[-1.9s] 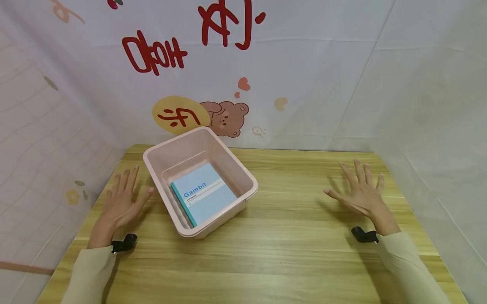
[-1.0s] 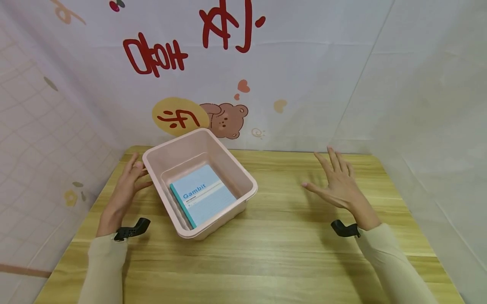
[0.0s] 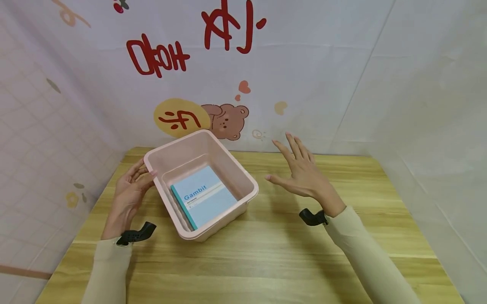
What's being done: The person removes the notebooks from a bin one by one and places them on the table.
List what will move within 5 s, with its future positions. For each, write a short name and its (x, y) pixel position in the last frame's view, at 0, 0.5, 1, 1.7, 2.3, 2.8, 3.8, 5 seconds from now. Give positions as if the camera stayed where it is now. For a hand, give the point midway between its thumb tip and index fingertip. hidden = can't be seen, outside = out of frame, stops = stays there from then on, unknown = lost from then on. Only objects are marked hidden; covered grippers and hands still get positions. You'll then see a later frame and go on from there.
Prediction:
right hand: (271, 159) (250, 149) (230, 145) (198, 143) (178, 160) (176, 176) (177, 193) (178, 188)

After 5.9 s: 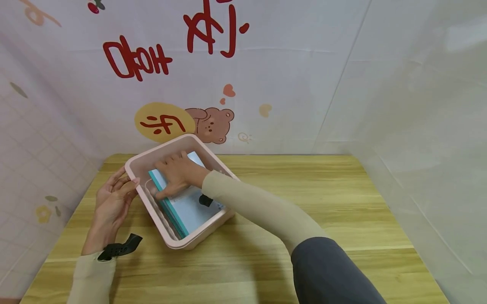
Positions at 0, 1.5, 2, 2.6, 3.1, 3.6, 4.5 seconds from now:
light blue Gambit notebook: (187, 193) (186, 171) (199, 152) (239, 135) (269, 149) (274, 163) (273, 179)
right hand: (155, 182) (151, 144) (165, 122) (216, 106) (249, 125) (256, 143) (256, 162)

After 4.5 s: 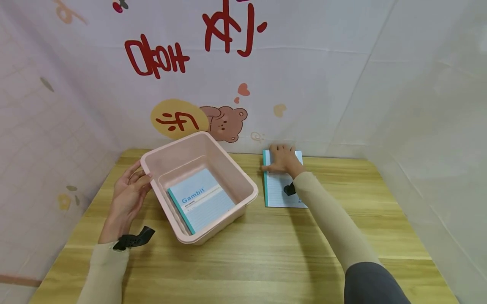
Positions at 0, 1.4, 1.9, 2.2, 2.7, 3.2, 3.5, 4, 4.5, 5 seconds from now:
right hand: (267, 161) (263, 161) (261, 157) (258, 153) (252, 144) (239, 137) (228, 135) (210, 134) (194, 141) (181, 152)

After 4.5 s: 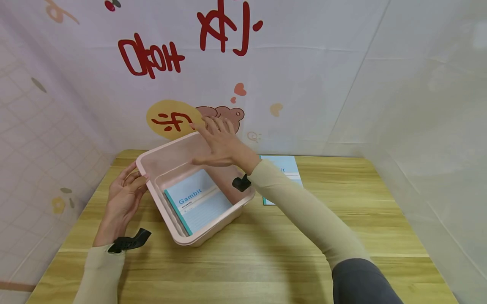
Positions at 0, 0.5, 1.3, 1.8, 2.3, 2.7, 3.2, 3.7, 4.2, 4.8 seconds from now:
right hand: (190, 141) (177, 152) (169, 174) (169, 182) (170, 195) (172, 198) (172, 194) (172, 190) (170, 190) (168, 184)

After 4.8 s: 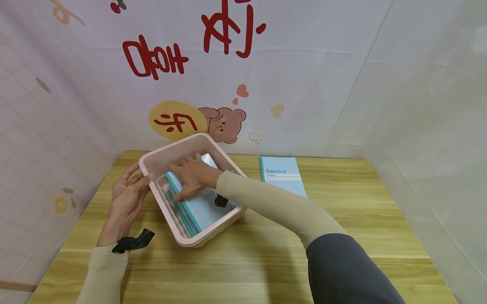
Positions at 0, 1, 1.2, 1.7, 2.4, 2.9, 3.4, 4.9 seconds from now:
light blue Gambit notebook: (201, 193) (200, 186) (199, 183) (199, 178) (195, 170) (204, 159) (223, 148) (303, 144)
right hand: (170, 184) (165, 170) (164, 169) (163, 163) (159, 147) (167, 130) (191, 117) (284, 120)

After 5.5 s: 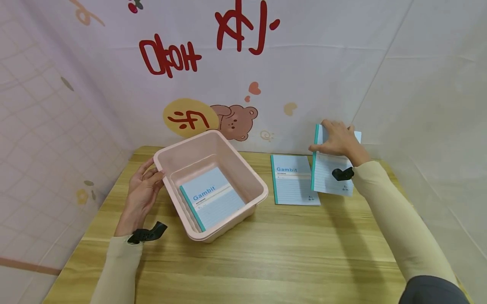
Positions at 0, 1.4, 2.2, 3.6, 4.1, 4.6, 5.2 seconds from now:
light blue Gambit notebook: (336, 161) (342, 181) stops
right hand: (317, 137) (318, 162) (314, 156) (268, 136) (246, 128) (224, 127) (197, 140)

